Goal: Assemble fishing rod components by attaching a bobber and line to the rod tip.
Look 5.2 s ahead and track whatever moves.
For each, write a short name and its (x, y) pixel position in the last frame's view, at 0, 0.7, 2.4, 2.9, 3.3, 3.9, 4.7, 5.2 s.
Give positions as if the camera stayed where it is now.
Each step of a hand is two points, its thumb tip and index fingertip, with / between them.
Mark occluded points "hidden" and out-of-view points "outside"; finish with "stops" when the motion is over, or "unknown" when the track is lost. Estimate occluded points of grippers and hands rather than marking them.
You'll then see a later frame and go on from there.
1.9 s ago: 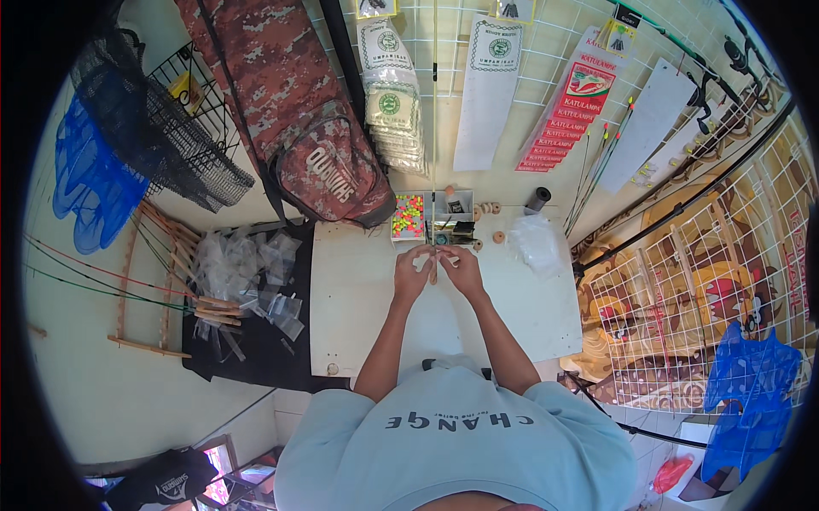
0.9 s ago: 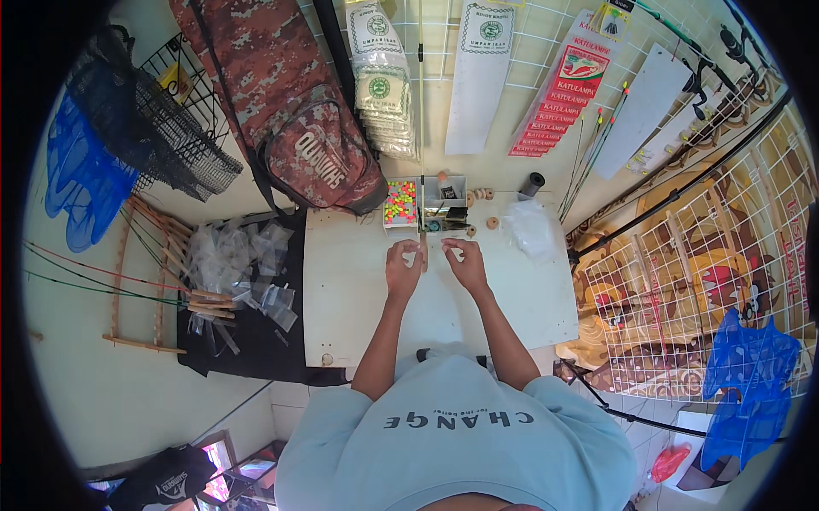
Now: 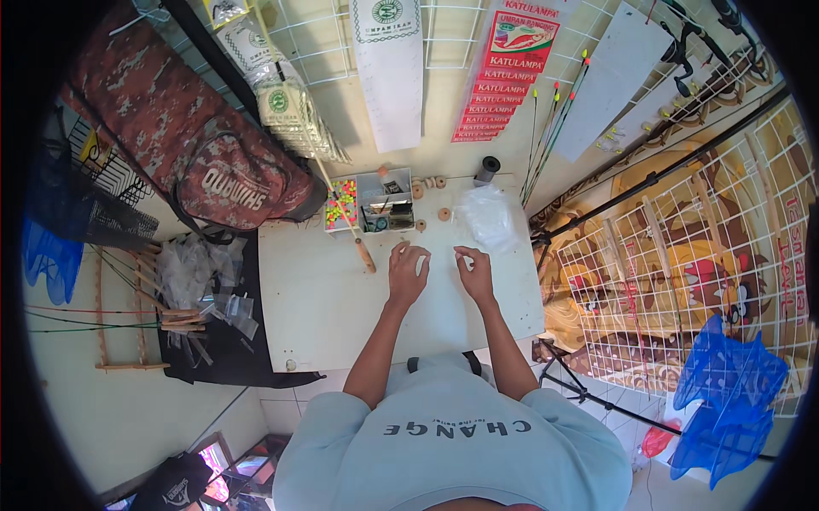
small wooden line spool: (429, 183) (429, 183) (423, 255) (419, 266) (414, 260) (387, 248) (404, 260) (405, 260)
left hand: (427, 260)/(427, 255) (425, 212)/(418, 196) (416, 262)/(422, 243) (409, 269)/(418, 252) (409, 263)/(415, 244) (387, 254)/(383, 237) (404, 263)/(403, 247) (405, 262)/(405, 247)
right hand: (457, 255)/(456, 249) (435, 212)/(434, 187) (436, 256)/(436, 250) (432, 270)/(431, 263) (425, 261)/(428, 255) (420, 259)/(422, 251) stops

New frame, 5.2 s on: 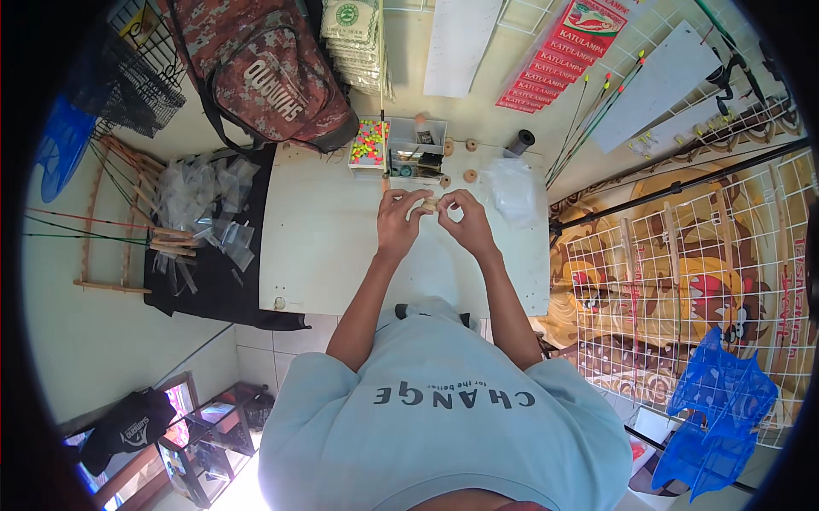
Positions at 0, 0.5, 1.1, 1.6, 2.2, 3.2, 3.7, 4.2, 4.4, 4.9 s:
small wooden line spool: (430, 206) (429, 198) (430, 200) (430, 200) (431, 195) (431, 196) (433, 189) stops
left hand: (426, 211)/(430, 195) (426, 204)/(426, 185) (429, 210)/(427, 186) (429, 208)/(423, 188) (427, 208)/(426, 188) (429, 201)/(429, 188) (430, 193)/(431, 179) (431, 190)/(431, 178) (431, 192)/(431, 178) (433, 197)/(435, 181)
right hand: (440, 213)/(443, 207) (439, 208)/(442, 197) (442, 210)/(440, 201) (441, 203)/(439, 193) (443, 201)/(442, 195) (441, 201)/(442, 197) (441, 192)/(446, 186) (444, 195)/(445, 189) stops

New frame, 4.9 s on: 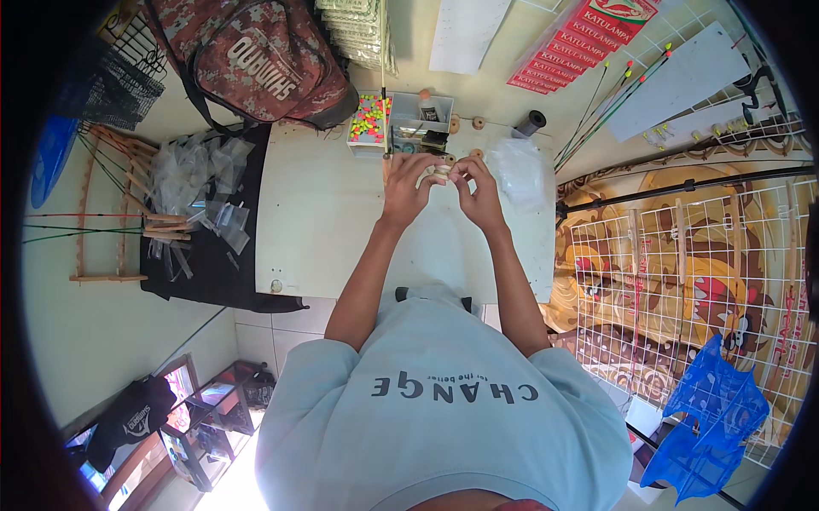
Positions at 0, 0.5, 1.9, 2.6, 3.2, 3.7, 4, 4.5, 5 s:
small wooden line spool: (440, 172) (416, 157) (449, 169) (449, 170) (449, 171) (449, 173) (450, 174) (445, 167) (444, 169)
left hand: (437, 178)/(439, 162) (420, 166)/(420, 151) (448, 183)/(446, 168) (448, 185)/(444, 169) (448, 186)/(441, 175) (447, 188)/(442, 178) (446, 189)/(446, 170) (445, 175)/(440, 162) (450, 176)/(442, 158)

